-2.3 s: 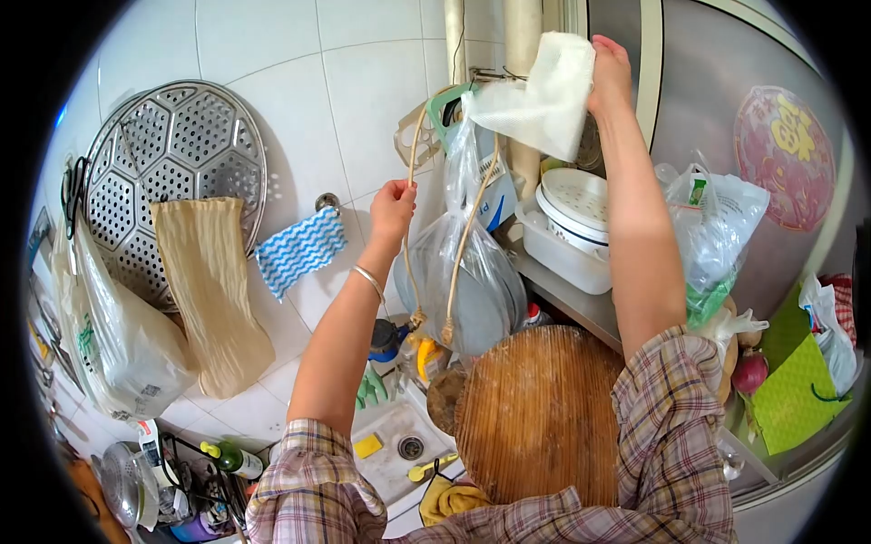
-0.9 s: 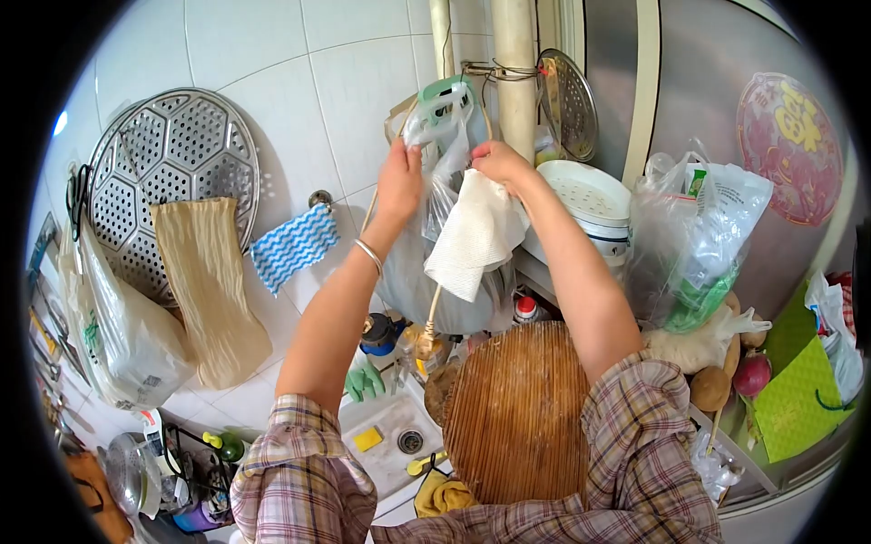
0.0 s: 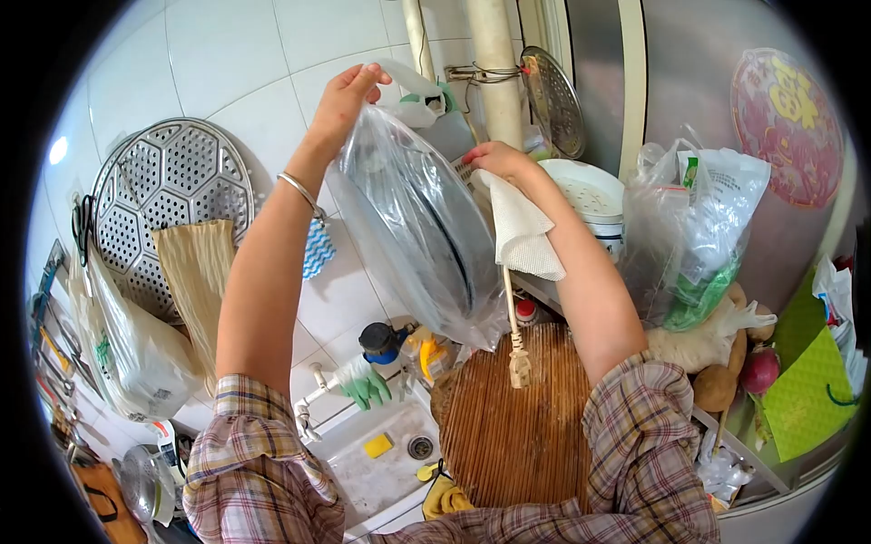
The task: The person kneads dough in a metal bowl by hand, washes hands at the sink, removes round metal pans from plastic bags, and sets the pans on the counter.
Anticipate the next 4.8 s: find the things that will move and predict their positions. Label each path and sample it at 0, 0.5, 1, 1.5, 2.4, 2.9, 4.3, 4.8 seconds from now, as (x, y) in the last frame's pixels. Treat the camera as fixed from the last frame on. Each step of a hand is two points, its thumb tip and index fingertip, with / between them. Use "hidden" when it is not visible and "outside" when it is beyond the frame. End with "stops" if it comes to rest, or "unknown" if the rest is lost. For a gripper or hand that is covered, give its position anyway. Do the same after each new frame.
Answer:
white cloth: (520, 228) (510, 232) (499, 236) (386, 59) (272, 278) hidden hidden hidden
clear plastic bag: (415, 231) (451, 181) (377, 281) (283, 426) (307, 489) outside outside outside
beige power cord: (510, 299) (471, 325) (482, 280) (492, 235) (492, 235) (492, 235) hidden hidden
left hand: (377, 67)/(388, 85) (395, 15)/(403, 25) (271, 101)/(294, 104) (167, 297)/(195, 294) (217, 439)/(235, 432) outside outside outside
right hand: (467, 167)/(460, 163) (456, 183)/(457, 173) (472, 172)/(481, 162) outside (255, 382)/(258, 351) outside outside outside

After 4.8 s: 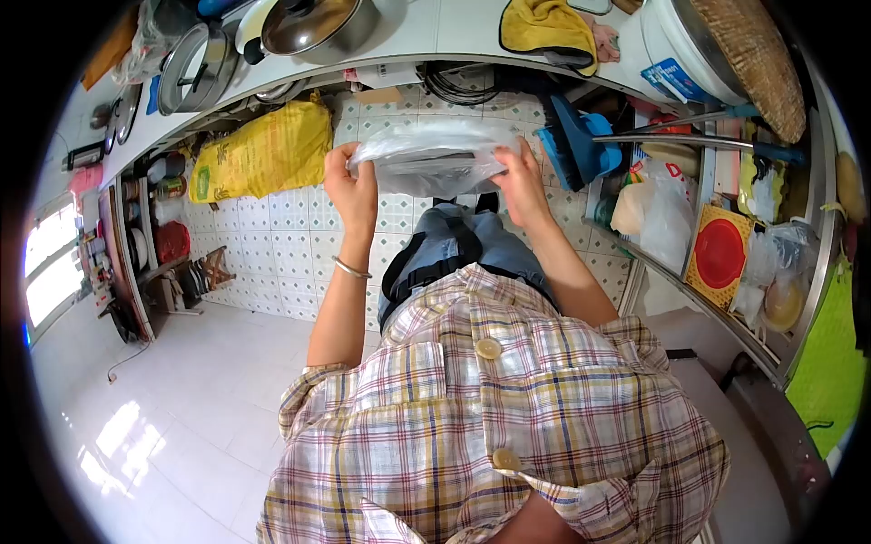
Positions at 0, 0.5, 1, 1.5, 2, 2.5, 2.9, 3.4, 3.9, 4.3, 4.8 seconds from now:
clear plastic bag: (433, 155) (423, 153) (441, 155) (354, 160) (290, 182) (320, 146) (319, 140) (348, 159) (318, 168) (346, 165) (316, 157)
round gray metal pan: hidden hidden hidden (361, 170) (359, 175) (364, 144) (435, 102) outside outside (547, 8) outside
round gray metal pan: hidden hidden hidden hidden hidden hidden (365, 137) (355, 154) (346, 172) (375, 166) (363, 157)
left hand: (362, 156)/(358, 148) (322, 152)/(325, 145) (378, 124)/(385, 141) (274, 177)/(295, 162) (204, 197)/(220, 170) (230, 147)/(247, 122) (235, 142)/(246, 118) (243, 169)/(260, 141) (216, 199)/(223, 172) (223, 189)/(235, 164) (265, 156)/(287, 130)
right hand: (498, 153)/(493, 148) (533, 163)/(527, 160) (573, 175)/(579, 158) (385, 180)/(386, 175) (379, 173)/(385, 169) (408, 173)/(419, 148) (582, 216)/(597, 171) (593, 23)/(583, 15) (533, 51)/(542, 48) (534, 62)/(541, 58) (378, 187)/(375, 177)

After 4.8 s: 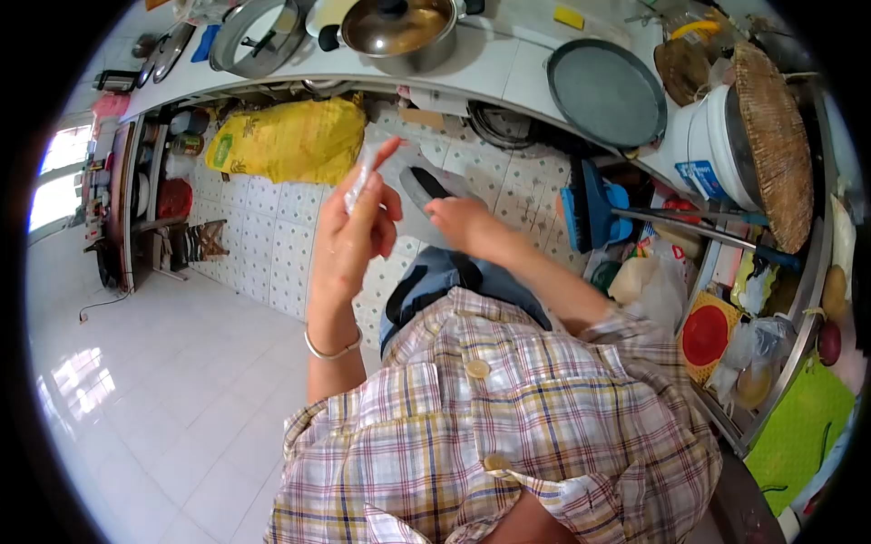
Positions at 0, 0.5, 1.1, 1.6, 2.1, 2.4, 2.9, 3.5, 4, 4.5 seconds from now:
clear plastic bag: (425, 190) (414, 191) (385, 139) (442, 134) (496, 182) (539, 224) (530, 140) (525, 128) (504, 51) hidden
round gray metal pan: (426, 188) (417, 183) (467, 197) (591, 243) (641, 150) (629, 46) hidden hidden hidden hidden
left hand: (377, 173)/(395, 149) (358, 165)/(372, 135) (367, 146)/(359, 144) (444, 159)/(441, 128) (364, 102)/(490, 124) (430, 105)/(496, 87) unknown
right hand: (435, 221)/(431, 209) (421, 198)/(426, 173) (548, 212)/(558, 181) (659, 315)/(687, 270) (621, 343)/(634, 343) (708, 299)/(752, 271) (692, 319)/(695, 292) (584, 165)/(640, 123) unknown

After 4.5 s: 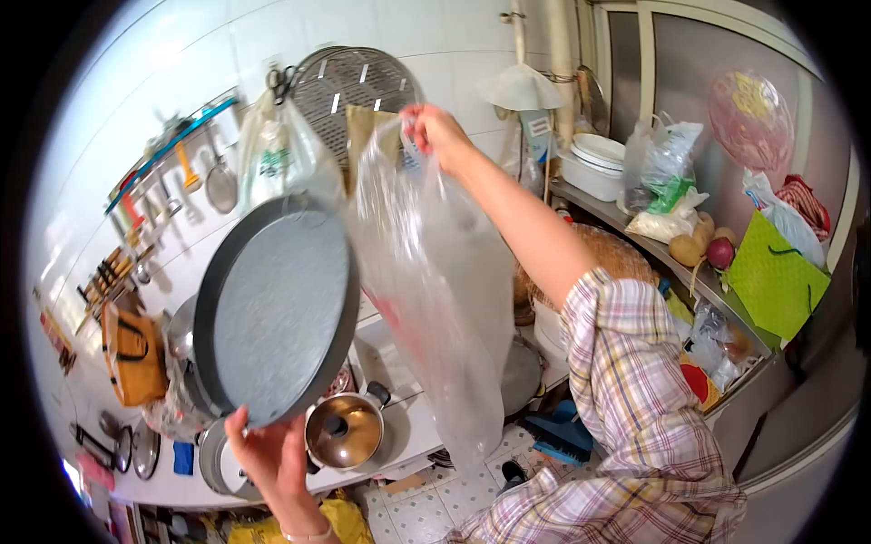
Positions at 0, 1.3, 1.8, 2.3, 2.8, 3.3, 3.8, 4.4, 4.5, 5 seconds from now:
clear plastic bag: (435, 292) hidden hidden hidden (506, 188) stops
round gray metal pan: (517, 374) (517, 374) (517, 374) (517, 374) (517, 374) (517, 374) (517, 374) (488, 379) (475, 379) (236, 506)
round gray metal pan: (276, 310) hidden hidden hidden (333, 343) (328, 445) (353, 525) outside outside hidden

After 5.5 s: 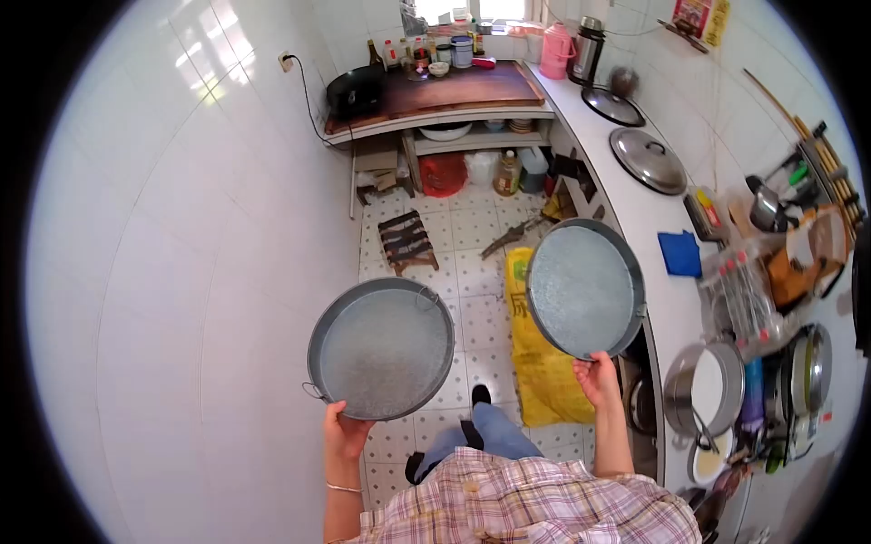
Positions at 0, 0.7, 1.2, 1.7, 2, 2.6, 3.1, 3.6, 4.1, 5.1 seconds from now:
round gray metal pan: (585, 290) (522, 114) (505, 86) (489, 83) (483, 86) stops
round gray metal pan: (381, 348) (404, 125) (422, 88) (420, 87) (419, 89) (417, 89) (417, 88) (417, 88) (421, 80) (428, 67)
small sauce bowl with spoon: (438, 68) (438, 68) (438, 68) (438, 68) (438, 68) (438, 68) (438, 68) (438, 68) (477, 54) (496, 55)
left hand: (344, 406)/(353, 386) (377, 152)/(382, 153) (409, 105)/(408, 109) (413, 101)/(410, 105) (413, 103)/(410, 107) (412, 104)/(410, 109) (408, 105)/(411, 114) (405, 102)/(411, 113) (415, 91)/(414, 98) (440, 78)/(434, 84)
right hand: (594, 355)/(582, 357) (528, 140)/(521, 143) (511, 99)/(507, 102) (500, 92)/(498, 96) (497, 93)/(494, 97) (490, 95)/(488, 100) (458, 66)/(460, 72) (441, 68)/(445, 69) (483, 54)/(483, 55) (500, 56)/(499, 57)

